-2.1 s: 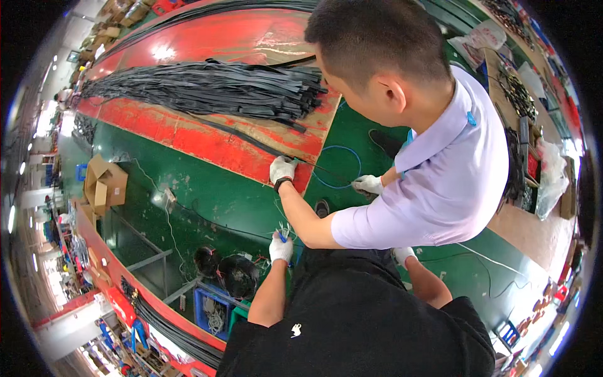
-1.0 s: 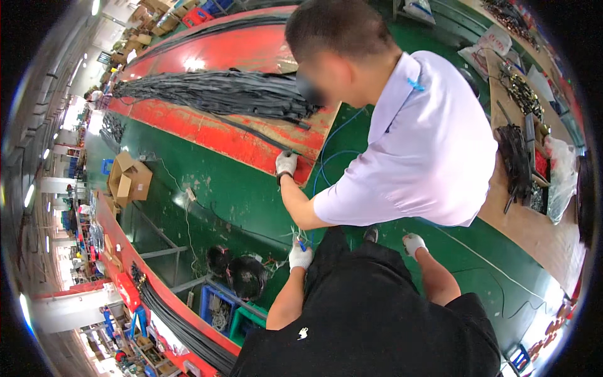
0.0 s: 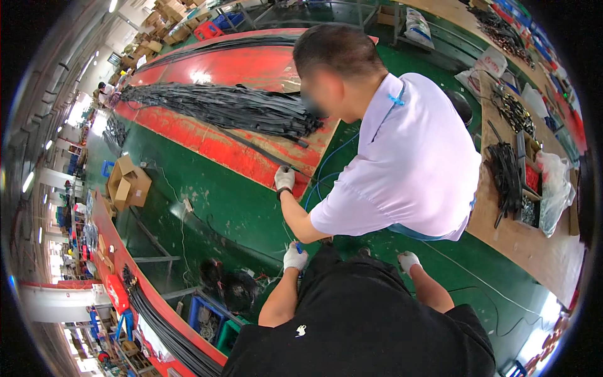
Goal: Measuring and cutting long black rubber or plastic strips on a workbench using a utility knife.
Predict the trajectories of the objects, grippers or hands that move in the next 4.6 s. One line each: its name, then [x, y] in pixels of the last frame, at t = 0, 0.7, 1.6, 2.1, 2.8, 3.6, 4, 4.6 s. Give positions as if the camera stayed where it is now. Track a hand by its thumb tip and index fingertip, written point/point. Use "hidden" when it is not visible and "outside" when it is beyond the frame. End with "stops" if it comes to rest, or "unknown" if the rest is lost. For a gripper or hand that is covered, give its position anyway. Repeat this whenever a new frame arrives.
blue-handled tool: [299, 248] [301, 250] [298, 247] [297, 245] [299, 235] [297, 226] [305, 229] [306, 234]
left hand: [304, 250]/[296, 242] [306, 251]/[298, 244] [303, 250]/[299, 243] [305, 247]/[290, 236] [304, 240]/[289, 226] [302, 232]/[287, 218] [310, 238]/[290, 220] [313, 239]/[294, 227]
right hand: [397, 255]/[398, 256] [398, 256]/[398, 258] [393, 260]/[393, 262] [394, 263]/[394, 264] [399, 270]/[398, 268] [408, 271]/[408, 270] [414, 261]/[413, 264] [421, 257]/[418, 257]

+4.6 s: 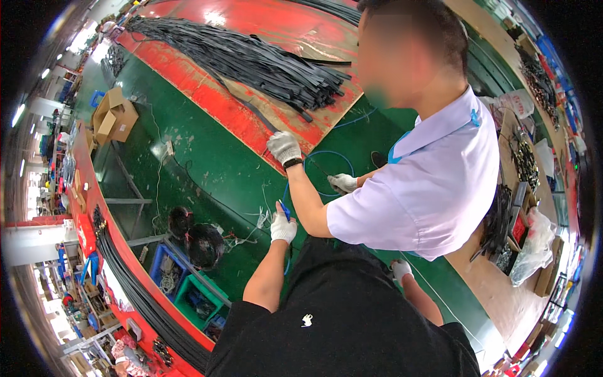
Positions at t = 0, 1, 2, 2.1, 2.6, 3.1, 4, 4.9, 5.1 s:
blue-handled tool: [285, 211] [287, 167] [319, 158] [310, 157] [308, 155] [295, 165] [292, 155] [279, 153] [293, 160]
long black rubber strip: [240, 101] [240, 101] [240, 101] [240, 101] [240, 101] [261, 117] [260, 97] [253, 102] [265, 103]
left hand: [292, 219]/[274, 201] [287, 177]/[272, 169] [309, 163]/[302, 163] [301, 162]/[299, 166] [307, 158]/[305, 163] [303, 171]/[281, 155] [294, 161]/[277, 143] [283, 158]/[267, 144] [294, 165]/[281, 147]
right hand: [392, 263]/[389, 262] [391, 264]/[390, 264] [388, 273]/[388, 274] [384, 267]/[384, 269] [383, 248]/[384, 251] [375, 235]/[376, 238] [372, 233]/[373, 245] [384, 246]/[386, 257] [387, 247]/[390, 259]

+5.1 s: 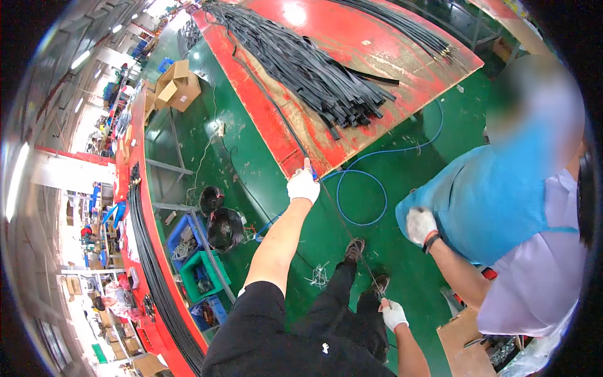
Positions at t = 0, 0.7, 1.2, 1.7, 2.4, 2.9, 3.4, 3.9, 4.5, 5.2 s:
blue-handled tool: [314, 175] [327, 181] [326, 180] [321, 181] [314, 183] [321, 187] [325, 191] [329, 199] [330, 201] [347, 219]
long black rubber strip: [278, 110] [292, 116] [287, 119] [281, 114] [274, 115] [273, 112] [277, 117] [283, 119] [292, 129] [316, 144]
left hand: [313, 181]/[305, 159] [324, 184]/[318, 164] [324, 185]/[317, 164] [317, 185]/[312, 166] [312, 190]/[302, 168] [320, 195]/[310, 172] [322, 197]/[312, 176] [326, 204]/[316, 185] [327, 205]/[318, 186] [346, 226]/[335, 206]
right hand: [383, 299]/[381, 311] [390, 297]/[388, 306] [394, 295]/[394, 301] [395, 295]/[393, 302] [394, 317]/[391, 325] [403, 317]/[403, 320] [393, 303]/[393, 302] [388, 299]/[385, 298] [401, 317]/[399, 316] [413, 331]/[413, 329]

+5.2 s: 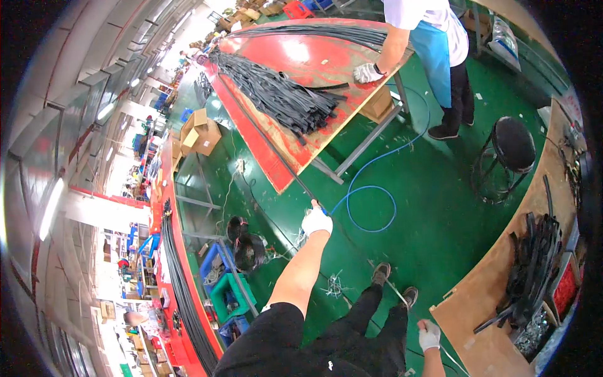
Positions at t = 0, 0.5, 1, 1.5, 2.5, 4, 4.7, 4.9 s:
blue-handled tool: [324, 210] [327, 208] [322, 205] [323, 200] [336, 220] [327, 209] [332, 201] [320, 199]
long black rubber strip: [270, 145] [277, 145] [273, 141] [277, 136] [282, 148] [266, 136] [247, 123] [235, 123]
left hand: [323, 216]/[312, 200] [328, 212]/[314, 196] [323, 207]/[310, 196] [323, 205]/[311, 190] [336, 226]/[323, 208] [327, 216]/[317, 199] [328, 206]/[321, 187] [319, 204]/[310, 187]
right hand: [418, 323]/[420, 322] [418, 302]/[419, 300] [396, 293]/[399, 291] [396, 281]/[397, 278] [408, 301]/[409, 302] [393, 305]/[393, 306] [364, 239]/[363, 244] [344, 227]/[343, 233]

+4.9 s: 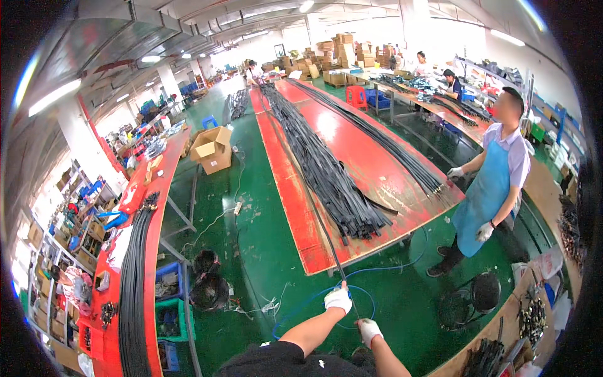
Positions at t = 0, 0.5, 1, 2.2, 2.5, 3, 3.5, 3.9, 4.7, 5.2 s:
blue-handled tool: [349, 294] [360, 292] [362, 291] [337, 265] [342, 263] [340, 267] [337, 266] [335, 265] [336, 268] [340, 268]
long black rubber strip: [307, 191] [314, 187] [312, 176] [296, 164] [300, 162] [300, 164] [304, 168] [305, 161] [308, 160] [305, 170]
left hand: [347, 297]/[343, 280] [359, 294]/[355, 278] [363, 294]/[359, 281] [336, 270]/[335, 254] [340, 267]/[340, 250] [340, 273]/[336, 256] stops
right hand: [359, 322]/[354, 325] [366, 282]/[366, 286] [358, 265]/[356, 271] [335, 248]/[333, 255] [341, 250]/[338, 256] [338, 262]/[336, 262] [340, 263]/[339, 264] [335, 261]/[337, 262] [335, 262]/[337, 263] [341, 263]/[342, 265]

